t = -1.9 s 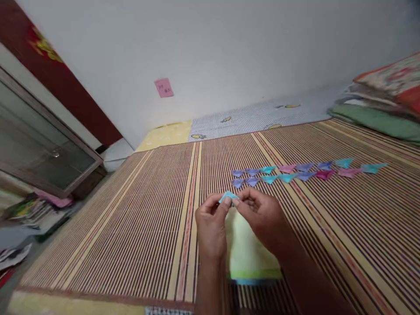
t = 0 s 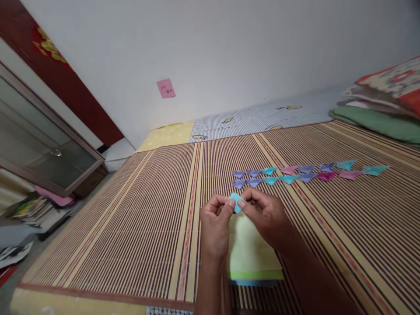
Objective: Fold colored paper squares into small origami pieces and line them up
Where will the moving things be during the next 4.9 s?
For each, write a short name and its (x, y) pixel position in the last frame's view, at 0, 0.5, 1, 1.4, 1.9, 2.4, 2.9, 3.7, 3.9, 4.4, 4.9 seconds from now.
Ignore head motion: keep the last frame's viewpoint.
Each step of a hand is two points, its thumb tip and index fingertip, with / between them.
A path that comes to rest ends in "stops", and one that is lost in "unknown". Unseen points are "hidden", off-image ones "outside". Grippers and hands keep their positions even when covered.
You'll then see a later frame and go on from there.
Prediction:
light blue folded paper: (236, 202) (239, 211) (240, 208) (227, 202) (231, 206) (234, 211) (224, 206) (232, 205) (230, 205) (230, 204) (224, 199)
left hand: (235, 199)/(233, 205) (244, 202)/(249, 207) (241, 200)/(246, 207) (228, 196)/(230, 204) (228, 199)/(237, 203) (234, 200)/(241, 209) (225, 199)/(227, 205) (232, 200)/(241, 210) (238, 205)/(241, 208) (236, 205)/(238, 205) (226, 197)/(228, 199)
right hand: (238, 200)/(243, 211) (240, 201)/(240, 206) (242, 197)/(240, 191) (236, 204)/(226, 205) (240, 199)/(232, 200) (238, 201)/(234, 206) (230, 209)/(224, 209) (235, 207)/(239, 215) (237, 207)/(241, 214) (235, 205)/(239, 210) (242, 197)/(242, 197)

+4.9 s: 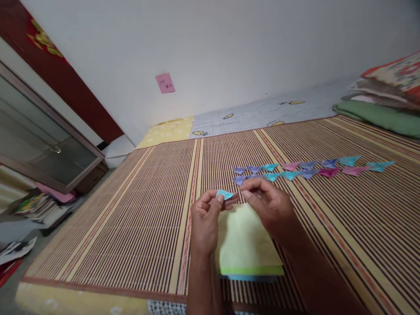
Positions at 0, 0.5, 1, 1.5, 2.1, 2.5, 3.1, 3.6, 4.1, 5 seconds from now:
light blue folded paper: (224, 195) (227, 199) (235, 205) (229, 201) (234, 196) (232, 198) (233, 198) (234, 197) (234, 200) (233, 200)
left hand: (226, 193)/(228, 195) (226, 197)/(232, 199) (233, 202)/(245, 202) (230, 199)/(235, 206) (229, 198)/(234, 193) (231, 199)/(231, 206) (232, 198)/(232, 207) (231, 196)/(232, 202) (237, 199)/(235, 204) (238, 198)/(233, 196)
right hand: (243, 193)/(243, 193) (236, 202)/(234, 205) (242, 208)/(239, 214) (237, 208)/(237, 213) (239, 199)/(243, 209) (237, 203)/(241, 211) (235, 203)/(238, 213) (235, 203)/(238, 213) (237, 204)/(245, 216) (242, 198)/(241, 203)

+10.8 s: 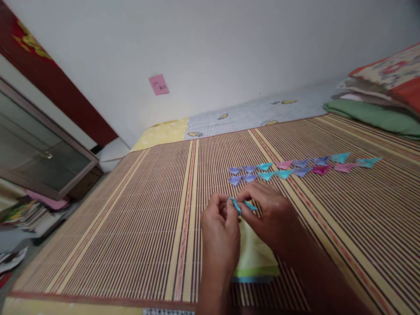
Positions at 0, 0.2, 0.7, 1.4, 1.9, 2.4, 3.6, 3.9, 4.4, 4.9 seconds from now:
light blue folded paper: (238, 206) (238, 207) (237, 207) (238, 203) (235, 201) (235, 204) (231, 200) (230, 200) (233, 199) (230, 204)
left hand: (232, 198)/(235, 208) (232, 199)/(236, 207) (230, 196)/(234, 209) (234, 200)/(231, 199) (232, 201)/(230, 200) (228, 196)/(228, 206) (222, 196)/(222, 203) (220, 196)/(221, 202) (223, 195)/(224, 197) (222, 205)/(229, 202)
right hand: (240, 198)/(242, 207) (240, 199)/(239, 202) (242, 200)/(244, 206) (249, 202)/(247, 206) (241, 202)/(240, 207) (242, 200)/(241, 208) (245, 200)/(233, 201) (243, 198)/(239, 209) (244, 197)/(243, 209) (243, 201)/(238, 212)

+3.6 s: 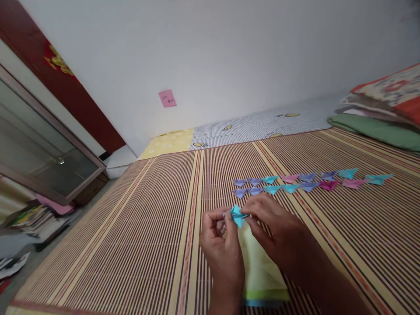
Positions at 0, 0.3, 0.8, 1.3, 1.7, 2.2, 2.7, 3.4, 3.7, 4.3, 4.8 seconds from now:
light blue folded paper: (238, 215) (237, 215) (240, 214) (236, 219) (234, 223) (234, 222) (235, 223) (241, 231) (240, 230) (241, 225) (240, 223)
left hand: (229, 211)/(228, 217) (226, 211)/(227, 217) (229, 209)/(230, 211) (228, 220)/(235, 217) (228, 218)/(224, 225) (230, 215)/(225, 221) (231, 212)/(228, 224) (237, 233)/(240, 228) (236, 230)/(238, 233) (244, 232)/(245, 234) (239, 228)/(241, 228)
right hand: (252, 216)/(239, 216) (249, 213)/(245, 224) (251, 213)/(249, 224) (249, 217)/(245, 228) (248, 220)/(243, 233) (243, 225)/(239, 228) (242, 220)/(240, 231) (245, 225)/(244, 235) (244, 228)/(247, 239) (244, 225)/(246, 232) (246, 218)/(242, 226)

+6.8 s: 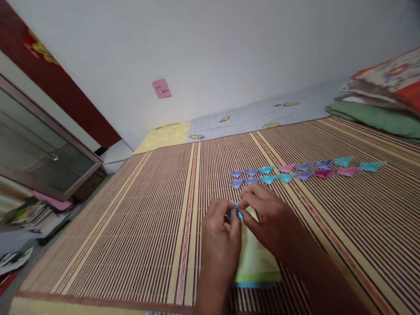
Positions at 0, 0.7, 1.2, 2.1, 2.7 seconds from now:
right hand: (243, 205)/(242, 212) (247, 203)/(243, 208) (249, 204)/(250, 206) (245, 208)/(249, 217) (245, 204)/(245, 209)

